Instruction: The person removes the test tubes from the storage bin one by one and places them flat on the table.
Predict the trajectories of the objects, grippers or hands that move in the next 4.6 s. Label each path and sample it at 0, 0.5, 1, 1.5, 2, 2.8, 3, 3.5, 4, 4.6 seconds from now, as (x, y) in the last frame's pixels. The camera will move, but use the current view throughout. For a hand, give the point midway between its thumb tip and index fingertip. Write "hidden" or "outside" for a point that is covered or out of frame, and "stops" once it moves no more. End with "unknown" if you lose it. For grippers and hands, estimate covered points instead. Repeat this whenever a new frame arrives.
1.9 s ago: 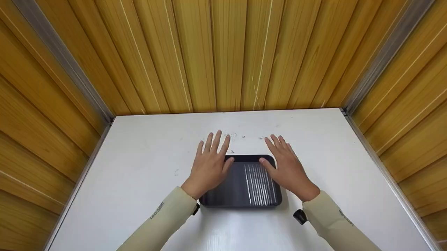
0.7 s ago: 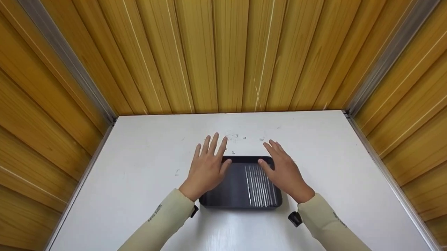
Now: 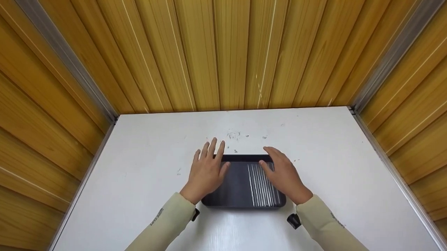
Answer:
clear glass test tube: (251, 185) (251, 185) (251, 185) (251, 185) (251, 185) (251, 185) (251, 185) (250, 183) (243, 181) (243, 175)
left hand: (230, 154) (231, 157) (227, 160) (224, 164) (217, 168) (210, 175) (209, 178) (207, 177) (207, 176) (207, 172)
right hand: (266, 157) (262, 160) (256, 167) (253, 169) (252, 175) (250, 180) (249, 181) (248, 182) (245, 183) (245, 177)

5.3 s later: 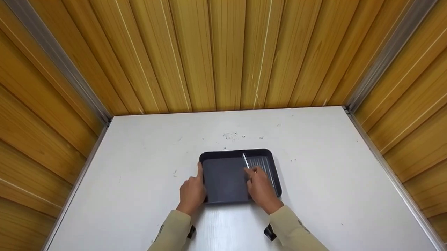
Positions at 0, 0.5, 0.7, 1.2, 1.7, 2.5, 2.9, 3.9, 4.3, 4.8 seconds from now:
clear glass test tube: (249, 172) (256, 168) (259, 168) (266, 168) (273, 168) (279, 172) (281, 173) (280, 179) stops
right hand: (250, 175) (257, 172) (260, 172) (267, 171) (274, 172) (282, 175) stops

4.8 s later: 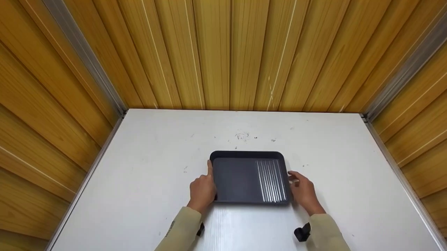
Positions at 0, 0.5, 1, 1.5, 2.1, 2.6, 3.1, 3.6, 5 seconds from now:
right hand: (295, 181) (294, 180) (292, 172) (282, 173) (275, 175) (268, 178) (263, 179) (262, 180) (256, 184)

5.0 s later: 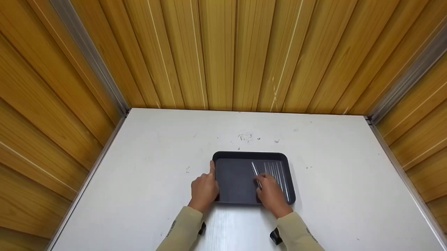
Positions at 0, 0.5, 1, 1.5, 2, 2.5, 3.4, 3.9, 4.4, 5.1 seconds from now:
clear glass test tube: (258, 180) (262, 177) (273, 176) (286, 175) (297, 177) (301, 181) (296, 184) stops
right hand: (259, 186) (264, 182) (274, 181) (287, 179) (297, 181) (302, 185) (299, 187) (299, 188) (300, 178) (281, 175)

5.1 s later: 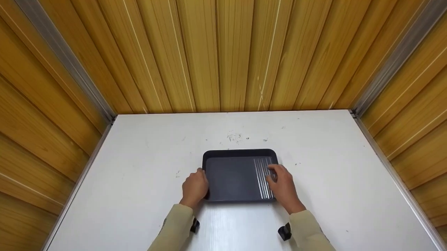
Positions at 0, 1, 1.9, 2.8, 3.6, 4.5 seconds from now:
clear glass test tube: (258, 178) (255, 177) (251, 177) (261, 171) (274, 168) (288, 170)
right hand: (270, 174) (256, 182) (254, 183) (263, 178) (276, 175) (290, 177)

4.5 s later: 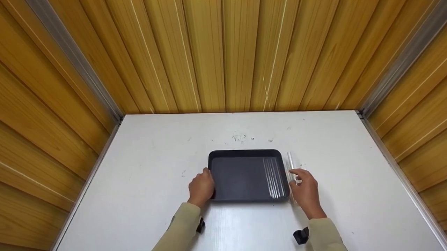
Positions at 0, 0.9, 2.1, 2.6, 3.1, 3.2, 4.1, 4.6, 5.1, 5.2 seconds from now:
clear glass test tube: (293, 171) (299, 182) hidden hidden hidden hidden (298, 185) stops
right hand: (295, 178) (301, 187) (293, 176) (282, 175) (276, 176) (274, 177) (269, 179) (267, 181) stops

